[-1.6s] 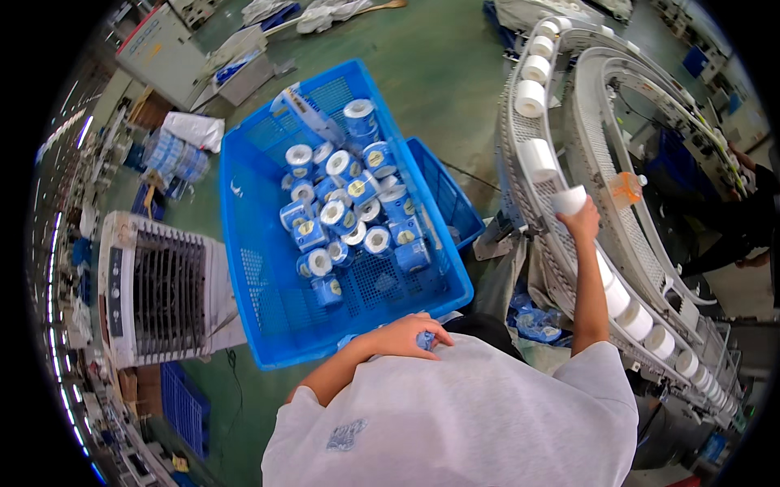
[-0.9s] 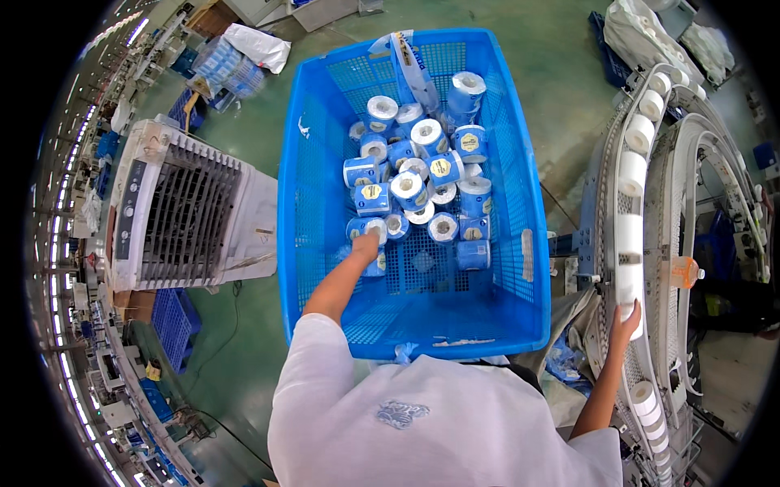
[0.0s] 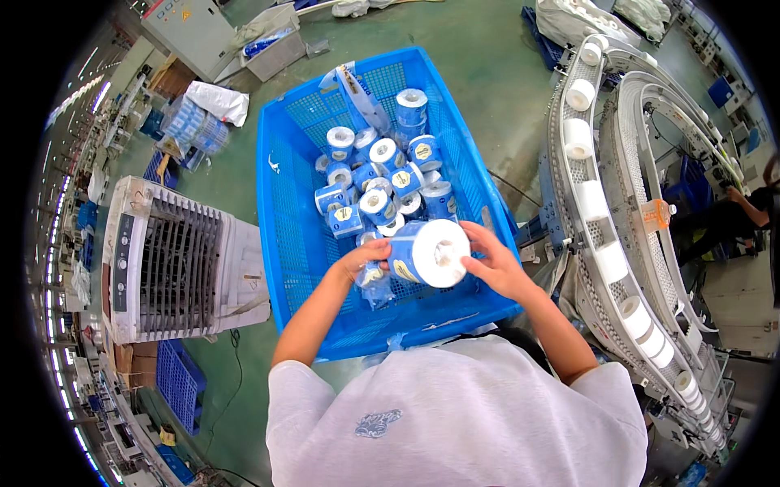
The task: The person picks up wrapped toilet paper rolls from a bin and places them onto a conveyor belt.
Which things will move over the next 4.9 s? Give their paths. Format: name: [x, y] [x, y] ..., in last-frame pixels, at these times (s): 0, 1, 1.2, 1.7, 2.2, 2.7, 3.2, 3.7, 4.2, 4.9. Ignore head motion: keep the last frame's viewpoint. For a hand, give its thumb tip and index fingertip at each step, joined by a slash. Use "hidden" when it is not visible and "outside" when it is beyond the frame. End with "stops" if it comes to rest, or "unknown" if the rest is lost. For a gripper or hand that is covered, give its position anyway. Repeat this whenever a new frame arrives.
blue-wrapped toilet roll: [429, 253] [538, 231] [555, 256] [531, 259] [524, 231] [397, 348] [366, 404] [378, 416] [378, 427] [358, 420]
blue-wrapped toilet roll: [372, 275] [372, 275] [406, 283] [417, 264] [418, 250] [416, 205] [462, 248] [526, 277] [499, 340] [476, 300]
crumpled blue plastic wrapper: [378, 291] [377, 291] [373, 288] [384, 285] [385, 274] [375, 244] [424, 311] [439, 332] [420, 356] [440, 343]
left hand: [388, 248]/[402, 244] [388, 280]/[383, 265] [405, 290]/[404, 265] [407, 263]/[408, 268] [400, 233]/[406, 239] [384, 201]/[391, 206] [426, 245]/[449, 248] [453, 253]/[487, 259] [479, 340]/[459, 240] [486, 332]/[466, 236]
right hand: [466, 263]/[466, 226] [565, 242]/[563, 223] [590, 271]/[577, 262] [571, 280]/[556, 267] [545, 246]/[527, 236] [410, 340]/[411, 316] [521, 270]/[507, 251] [544, 263]/[511, 214] [491, 337]/[519, 238] [481, 323]/[499, 254]

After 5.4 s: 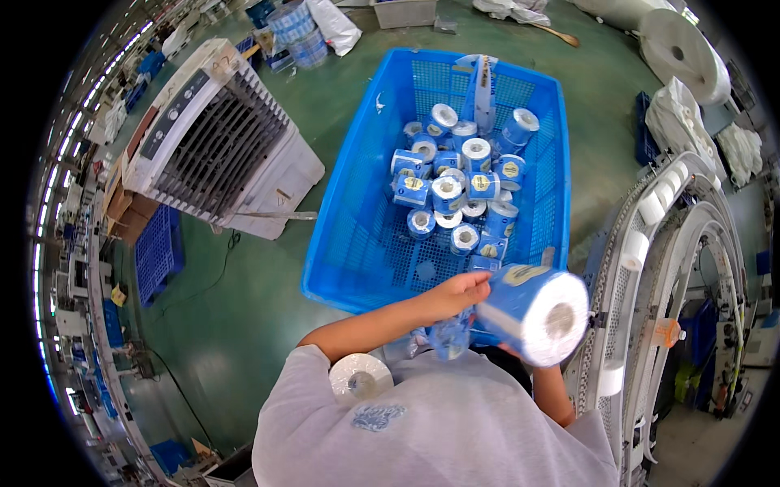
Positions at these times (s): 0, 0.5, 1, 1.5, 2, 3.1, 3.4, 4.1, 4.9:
blue-wrapped toilet roll: [361, 380] [317, 363] [290, 355] [318, 396] [367, 436] [283, 465] [283, 459] [197, 410] [144, 390]
blue-wrapped toilet roll: [533, 313] [430, 277] [375, 263] [401, 277] [445, 330] [264, 377] [235, 380] [174, 341] [146, 325]
blue-wrapped toilet roll: [412, 191] [412, 191] [412, 192] [444, 217] [469, 325] [237, 419] [231, 377] [155, 309] [136, 301]
crumpled blue plastic wrapper: [446, 336] [370, 310] [340, 307] [362, 329] [415, 357] [287, 415] [265, 408] [177, 372] [141, 388]
left hand: [488, 287]/[501, 274] [399, 273]/[409, 262] [365, 288]/[361, 267] [385, 290]/[391, 271] [407, 311]/[426, 298] [263, 389]/[277, 365] [241, 380]/[252, 369] [165, 347]/[164, 333] [141, 387]/[143, 375]
right hand: [546, 307]/[528, 277] [452, 221]/[447, 213] [425, 192]/[427, 197] [475, 210]/[454, 204] [489, 341]/[489, 329] [270, 421]/[258, 385] [244, 367]/[230, 342] [160, 317]/[165, 324] [137, 303]/[140, 310]

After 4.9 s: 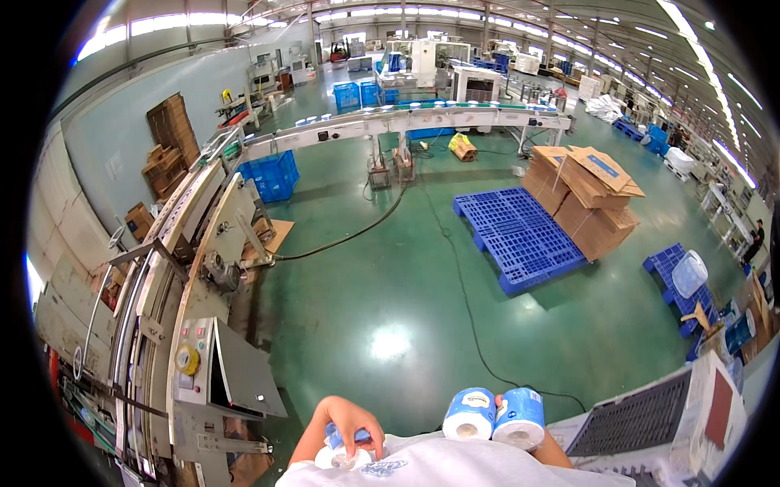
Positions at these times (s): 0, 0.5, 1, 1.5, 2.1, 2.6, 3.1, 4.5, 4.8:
blue-wrapped toilet roll: [342, 459] [362, 267] [343, 190] [343, 149] [355, 143] [371, 108] [394, 97] [371, 88] [371, 88]
blue-wrapped toilet roll: [469, 415] [433, 248] [399, 187] [398, 152] [396, 115] [400, 95] [417, 87] [393, 82] [393, 82]
blue-wrapped toilet roll: [519, 418] [472, 276] [426, 210] [419, 165] [407, 130] [409, 110] [407, 100] [386, 85] [386, 85]
crumpled blue plastic wrapper: [345, 436] [352, 309] [337, 233] [336, 186] [351, 145] [358, 124] [387, 108] [386, 125] [388, 137]
left hand: [349, 458]/[376, 457] [357, 323]/[377, 324] [342, 244]/[355, 250] [340, 186]/[349, 194] [348, 167]/[352, 172] [365, 120]/[367, 123] [387, 103]/[383, 104] [375, 130]/[378, 130] [381, 143]/[381, 144]
right hand: [511, 397]/[498, 405] [469, 284]/[459, 288] [432, 223]/[422, 227] [430, 184]/[421, 188] [417, 140]/[411, 144] [417, 115]/[414, 119] [412, 99]/[414, 103] [392, 120]/[381, 119] [390, 130]/[385, 131]

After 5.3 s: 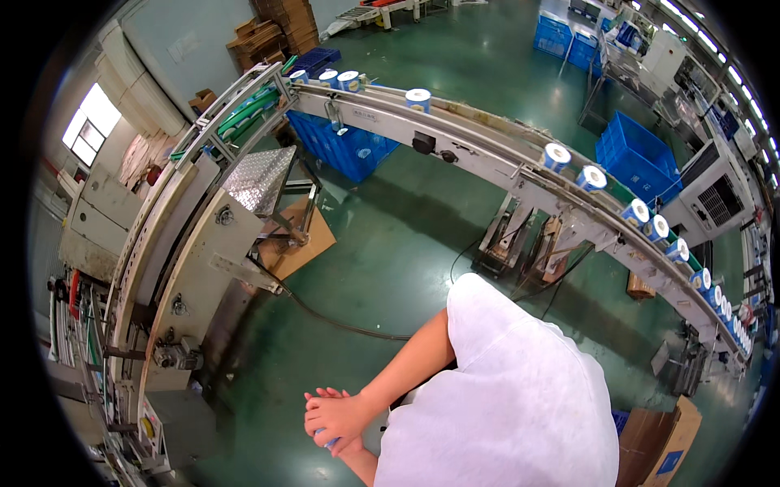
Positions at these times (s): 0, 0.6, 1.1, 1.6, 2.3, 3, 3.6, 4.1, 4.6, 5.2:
crumpled blue plastic wrapper: [329, 441] [261, 459] outside outside outside outside hidden hidden hidden hidden
left hand: [304, 417]/[309, 410] [258, 449]/[263, 442] outside/[237, 484] outside outside unknown
right hand: [335, 454]/[328, 436] [256, 463]/[258, 451] outside outside outside outside outside outside outside unknown

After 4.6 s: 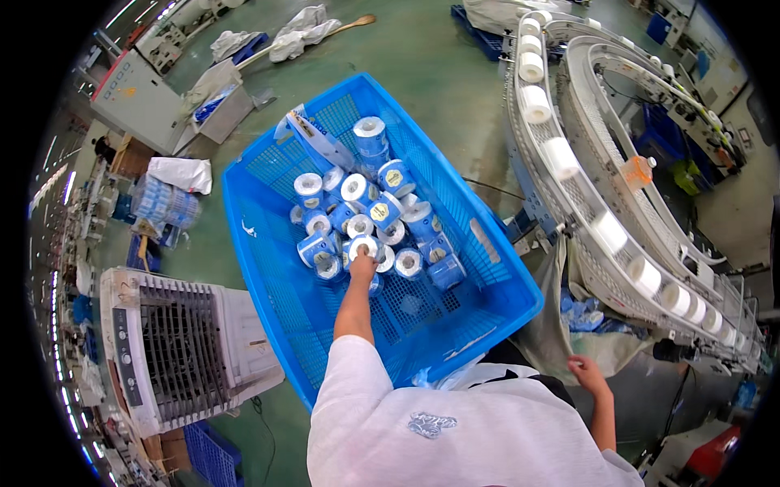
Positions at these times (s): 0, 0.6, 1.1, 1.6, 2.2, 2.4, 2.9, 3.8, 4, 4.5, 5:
toilet roll with removable blue wrap: [363, 252] [410, 263] [428, 277] [422, 295] [414, 270] [423, 281] [502, 230] [605, 217] [601, 236] [639, 267] hidden
crumpled blue plastic wrapper: hidden [374, 303] hidden hidden [426, 326] [425, 341] [449, 341] hidden hidden hidden hidden
torn blue plastic wrapper: hidden hidden hidden hidden [468, 263] [475, 301] [476, 310] [475, 333] [464, 323] [387, 297] [384, 303]
left hand: [375, 263]/[376, 261] [367, 280]/[367, 275] [440, 293]/[399, 269] [416, 308]/[393, 278] [402, 294]/[410, 274] [394, 296]/[409, 280] [442, 298]/[465, 299] [469, 345]/[474, 332] [458, 336]/[464, 322] [383, 278]/[389, 278] [377, 291]/[374, 288]
right hand: [570, 365]/[571, 359] [494, 240]/[482, 212] [444, 275]/[443, 240] [463, 292]/[447, 263] [476, 248]/[461, 247] [498, 240]/[495, 217] [533, 203]/[510, 195] [602, 211]/[594, 202] [597, 221]/[589, 221] [630, 222]/[625, 214] [601, 338]/[599, 330]

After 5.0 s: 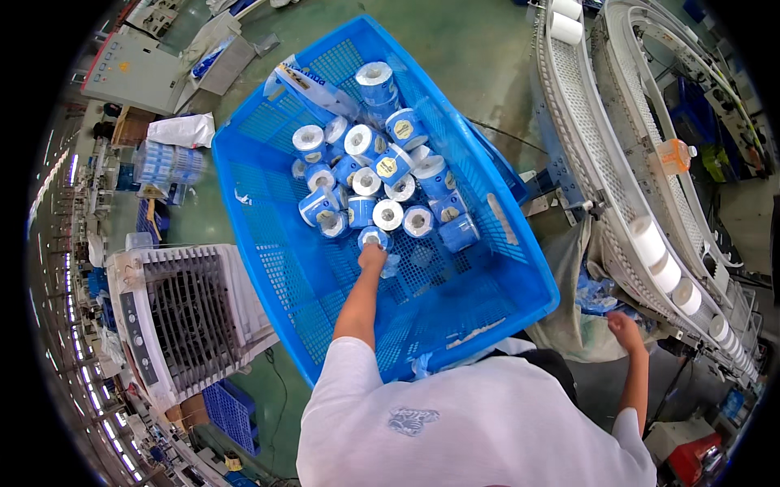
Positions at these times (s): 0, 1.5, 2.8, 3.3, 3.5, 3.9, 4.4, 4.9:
toilet roll with removable blue wrap: [373, 241] [438, 270] [527, 298] [575, 273] [595, 255] [596, 256] [596, 215] [604, 190]
torn blue plastic wrapper: [390, 264] [440, 323] hidden hidden hidden hidden hidden hidden
torn blue plastic wrapper: hidden hidden [542, 213] [446, 262] [475, 302] [511, 375] [516, 376] [509, 372]
left hand: [382, 252]/[380, 248] [427, 286]/[420, 263] [487, 307]/[487, 280] [420, 300]/[410, 293] [448, 331]/[456, 308] [495, 381]/[514, 363] [502, 389]/[529, 377] [506, 378]/[497, 370]
right hand: [612, 324]/[611, 315] [469, 287]/[460, 256] [564, 290]/[567, 240] [606, 302]/[608, 222] [614, 289]/[626, 216] [627, 277]/[625, 218] [629, 216]/[611, 203] [633, 199]/[621, 183]

